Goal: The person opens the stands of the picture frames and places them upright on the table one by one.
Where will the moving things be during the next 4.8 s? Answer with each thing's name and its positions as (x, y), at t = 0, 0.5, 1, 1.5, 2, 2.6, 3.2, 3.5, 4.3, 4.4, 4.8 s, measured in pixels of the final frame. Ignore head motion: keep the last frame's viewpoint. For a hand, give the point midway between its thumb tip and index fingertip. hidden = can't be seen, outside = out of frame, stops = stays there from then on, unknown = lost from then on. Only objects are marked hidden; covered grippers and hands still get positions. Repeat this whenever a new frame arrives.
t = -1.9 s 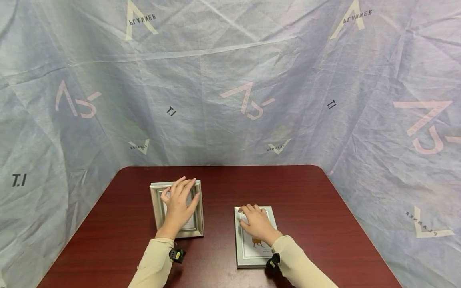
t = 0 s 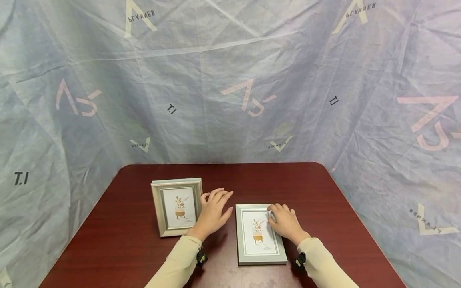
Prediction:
left hand: (233, 200) (235, 200) (237, 201) (242, 202) (246, 204) (250, 208) stops
right hand: (268, 215) (274, 213) (277, 212) (282, 211) (287, 209) stops

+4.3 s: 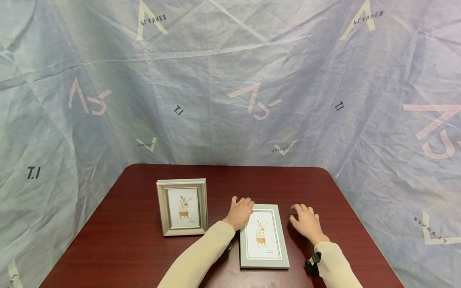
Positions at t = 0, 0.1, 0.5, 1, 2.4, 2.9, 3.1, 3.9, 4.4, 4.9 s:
white picture frame: (261, 235) (261, 235) (262, 236) (262, 237) (261, 223) (259, 216) (257, 214) (252, 206) (251, 205) (254, 206)
left hand: (254, 210) (254, 210) (254, 209) (254, 208) (255, 196) (254, 190) (254, 190) (252, 195) (250, 197) (249, 199)
right hand: (292, 214) (292, 213) (293, 214) (295, 212) (301, 205) (301, 203) (301, 203) (297, 206) stops

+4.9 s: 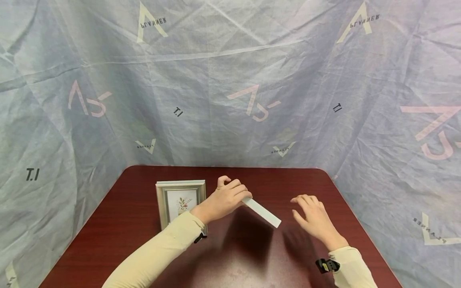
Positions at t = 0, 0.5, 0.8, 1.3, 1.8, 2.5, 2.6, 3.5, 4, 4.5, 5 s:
white picture frame: (254, 207) (259, 210) (261, 213) (265, 216) (267, 219) (266, 221) (267, 221) (265, 222) stops
left hand: (248, 200) (248, 202) (247, 204) (249, 207) (251, 209) (252, 211) (252, 211) (250, 212) stops
right hand: (294, 208) (292, 209) (288, 211) (280, 213) (273, 211) stops

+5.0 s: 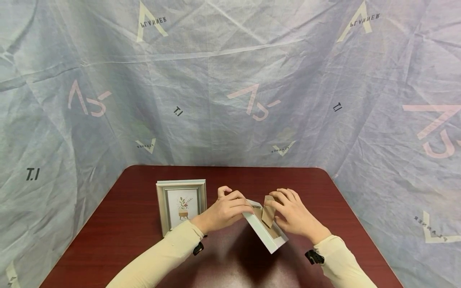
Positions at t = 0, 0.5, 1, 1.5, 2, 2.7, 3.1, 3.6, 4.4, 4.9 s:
white picture frame: (264, 223) (264, 224) (263, 224) (262, 223) (257, 220) (255, 217) (255, 216) (253, 216) (249, 215) (249, 214)
left hand: (251, 213) (251, 214) (252, 213) (251, 212) (249, 210) (249, 206) (250, 206) (250, 204) (249, 200) (249, 197)
right hand: (273, 210) (272, 212) (274, 210) (281, 206) (286, 207) (291, 208) (292, 210) (290, 212) (286, 220) (278, 225)

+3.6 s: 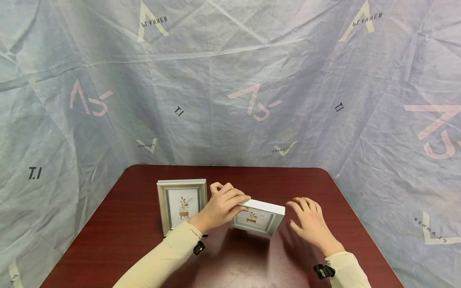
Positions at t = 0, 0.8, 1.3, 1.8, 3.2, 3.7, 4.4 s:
left hand: (250, 204) (250, 200) (249, 197) (248, 195) (247, 189) (247, 186) (246, 183)
right hand: (291, 213) (286, 221) (278, 226) (273, 228) (272, 228) (272, 227) (270, 224)

